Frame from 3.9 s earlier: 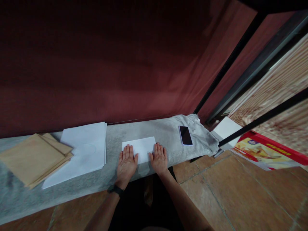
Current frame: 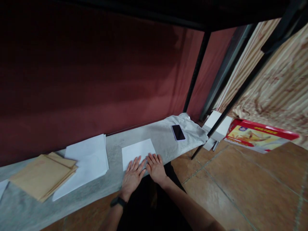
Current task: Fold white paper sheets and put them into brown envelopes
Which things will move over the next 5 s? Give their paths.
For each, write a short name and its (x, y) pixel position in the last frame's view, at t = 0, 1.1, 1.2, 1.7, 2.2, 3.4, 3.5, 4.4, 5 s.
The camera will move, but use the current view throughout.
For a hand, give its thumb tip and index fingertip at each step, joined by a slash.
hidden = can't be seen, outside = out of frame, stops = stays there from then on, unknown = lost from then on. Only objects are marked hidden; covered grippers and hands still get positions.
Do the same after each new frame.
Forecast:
left hand: (144, 171)/(146, 161) (143, 170)/(145, 162) (143, 167)/(144, 161) (136, 156)/(132, 148) (135, 161)/(131, 153) (137, 161)/(130, 153) (138, 160)/(131, 153) (145, 170)/(144, 160) (141, 172)/(136, 163)
right hand: (147, 165)/(146, 157) (144, 155)/(143, 148) (146, 160)/(144, 152) (147, 161)/(145, 154) (146, 160)/(145, 153) (154, 159)/(152, 152) (154, 161)/(152, 153) (150, 166)/(147, 159) (150, 166)/(147, 158)

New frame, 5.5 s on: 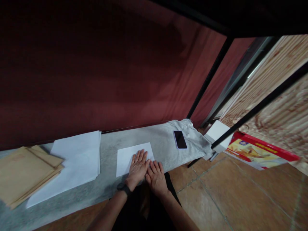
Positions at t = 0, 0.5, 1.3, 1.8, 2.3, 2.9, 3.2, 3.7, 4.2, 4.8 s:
left hand: (148, 161)/(147, 153) (147, 150)/(147, 143) (132, 170)/(130, 160) (140, 170)/(139, 159) (148, 158)/(150, 151) (131, 168)/(128, 157) (130, 170)/(127, 158) (130, 169)/(126, 159) (136, 169)/(136, 159) (141, 175)/(138, 162)
right hand: (145, 175)/(145, 165) (144, 175)/(144, 165) (140, 155)/(141, 147) (146, 166)/(146, 156) (146, 171)/(147, 161) (145, 168)/(146, 159) (137, 157)/(138, 149) (147, 154)/(150, 146) (142, 168)/(141, 158) (143, 173)/(139, 164)

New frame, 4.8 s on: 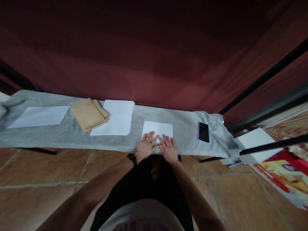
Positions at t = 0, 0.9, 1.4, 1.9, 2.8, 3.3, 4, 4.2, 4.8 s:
left hand: (158, 147)/(158, 136) (157, 140)/(157, 133) (152, 132)/(150, 124) (151, 132)/(149, 125) (152, 132)/(149, 124) (157, 147)/(156, 137) (152, 145)/(150, 136) (156, 137)/(157, 130) (152, 130)/(151, 123)
right hand: (160, 146)/(159, 138) (159, 145)/(160, 138) (161, 144)/(161, 137) (158, 131)/(160, 125) (158, 140)/(161, 133) (158, 143)/(161, 135) (165, 144)/(169, 137) (159, 137)/(160, 130) (163, 129)/(166, 124)

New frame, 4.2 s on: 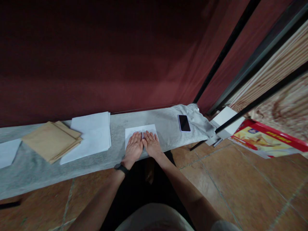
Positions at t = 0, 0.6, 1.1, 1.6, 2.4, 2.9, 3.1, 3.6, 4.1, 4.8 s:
left hand: (141, 142)/(140, 135) (136, 136)/(133, 130) (136, 137)/(134, 130) (141, 134)/(140, 128) (143, 135)/(142, 128) (143, 135)/(142, 128) (143, 135)/(142, 128) (132, 142)/(127, 135) (144, 152)/(141, 143) (143, 157)/(142, 146)
right hand: (143, 141)/(144, 134) (146, 132)/(149, 126) (142, 135)/(142, 129) (145, 134)/(146, 128) (147, 132)/(150, 125) (150, 137)/(152, 130) (146, 143)/(147, 135) (146, 142)/(148, 135) (146, 142)/(148, 135) (153, 144)/(157, 137)

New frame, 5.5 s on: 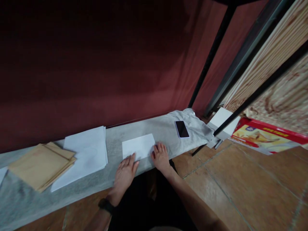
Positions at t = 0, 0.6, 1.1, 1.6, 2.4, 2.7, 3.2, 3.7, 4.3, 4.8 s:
folded white paper sheet: (139, 148) (139, 148) (139, 148) (139, 148) (140, 148) (140, 148) (140, 148) (141, 147) (141, 140) (139, 151)
left hand: (138, 163)/(135, 154) (137, 148)/(133, 142) (138, 147)/(135, 141) (133, 152)/(128, 145) (137, 168)/(132, 158) (135, 170)/(130, 160) (125, 159)/(126, 156) (130, 155)/(129, 156) (132, 154)/(130, 150) unknown
right hand: (152, 153)/(154, 146) (140, 146)/(140, 139) (140, 146)/(140, 139) (148, 143)/(150, 136) (150, 161)/(151, 150) (151, 160)/(154, 150) (143, 163)/(143, 153) (142, 162)/(142, 151) (147, 146)/(143, 147) (150, 159)/(146, 163)

